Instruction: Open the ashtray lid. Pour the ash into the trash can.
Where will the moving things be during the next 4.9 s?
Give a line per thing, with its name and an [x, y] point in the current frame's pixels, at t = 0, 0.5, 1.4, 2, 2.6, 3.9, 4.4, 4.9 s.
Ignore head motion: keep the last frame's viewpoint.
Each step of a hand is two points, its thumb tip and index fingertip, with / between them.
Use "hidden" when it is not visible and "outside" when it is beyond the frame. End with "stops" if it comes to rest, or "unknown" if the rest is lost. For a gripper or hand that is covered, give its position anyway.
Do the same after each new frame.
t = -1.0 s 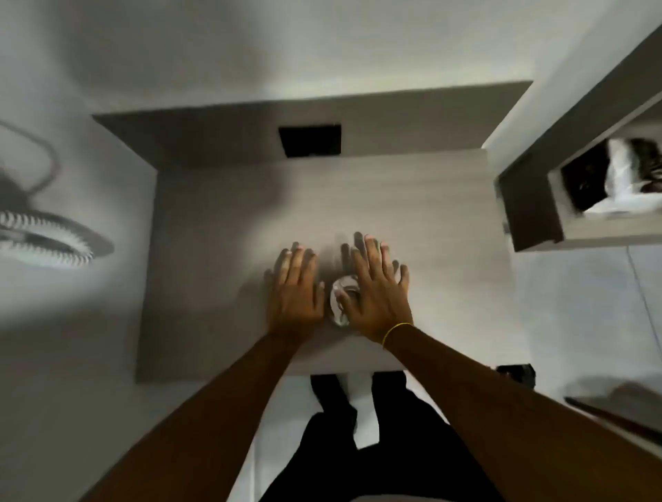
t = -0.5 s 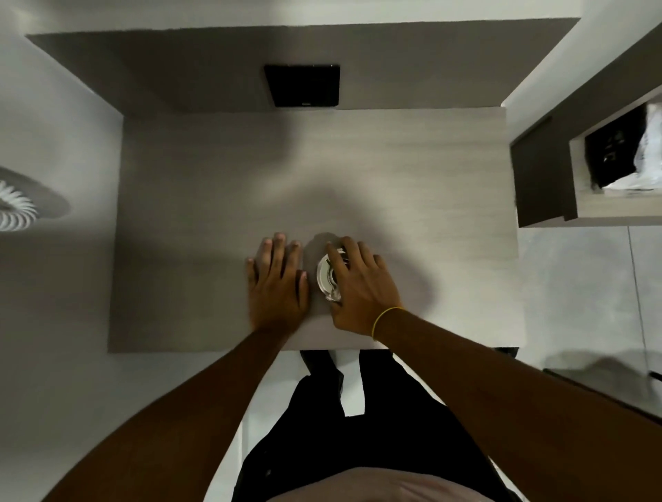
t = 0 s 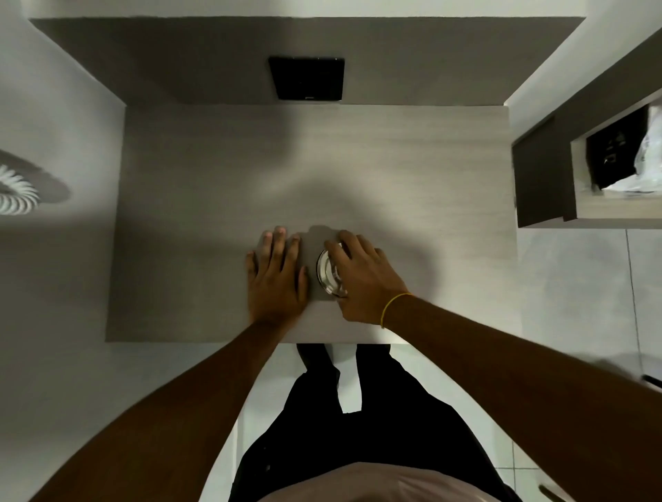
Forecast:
metal ashtray lid with center hole: [342, 271] [417, 270] [415, 273] stops
round metal ashtray bowl: [339, 274] [339, 274] [379, 257] [601, 366] [508, 355] [486, 344] stops
left hand: [302, 267]/[290, 236] [299, 266]/[289, 237] [310, 254]/[308, 226] [551, 353]/[572, 332] [445, 362]/[467, 350] [429, 354]/[467, 349] [426, 357]/[468, 350] [427, 357]/[469, 356]
right hand: [341, 304]/[330, 243] [396, 292]/[422, 242] [405, 259]/[403, 234] [601, 392]/[632, 377] [506, 364]/[518, 337] [492, 349]/[488, 334] [485, 343]/[481, 321] [489, 345]/[489, 335]

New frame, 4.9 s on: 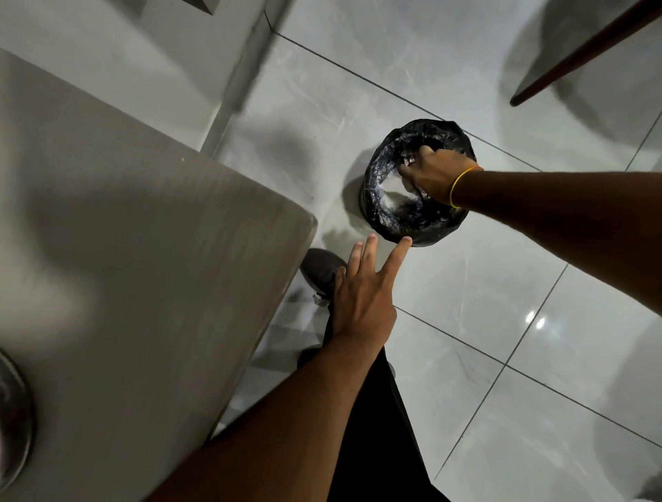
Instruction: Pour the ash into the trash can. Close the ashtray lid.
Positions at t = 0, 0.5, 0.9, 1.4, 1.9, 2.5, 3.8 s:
metal ashtray lid with center hole: [8, 419] [8, 419] [8, 419] [8, 419] [8, 419] outside outside
round metal ashtray bowl: [416, 174] [466, 155] hidden outside outside outside outside
left hand: [371, 295]/[402, 234] [455, 210]/[458, 121] unknown
right hand: [419, 173]/[407, 162] [518, 149]/[498, 128] unknown

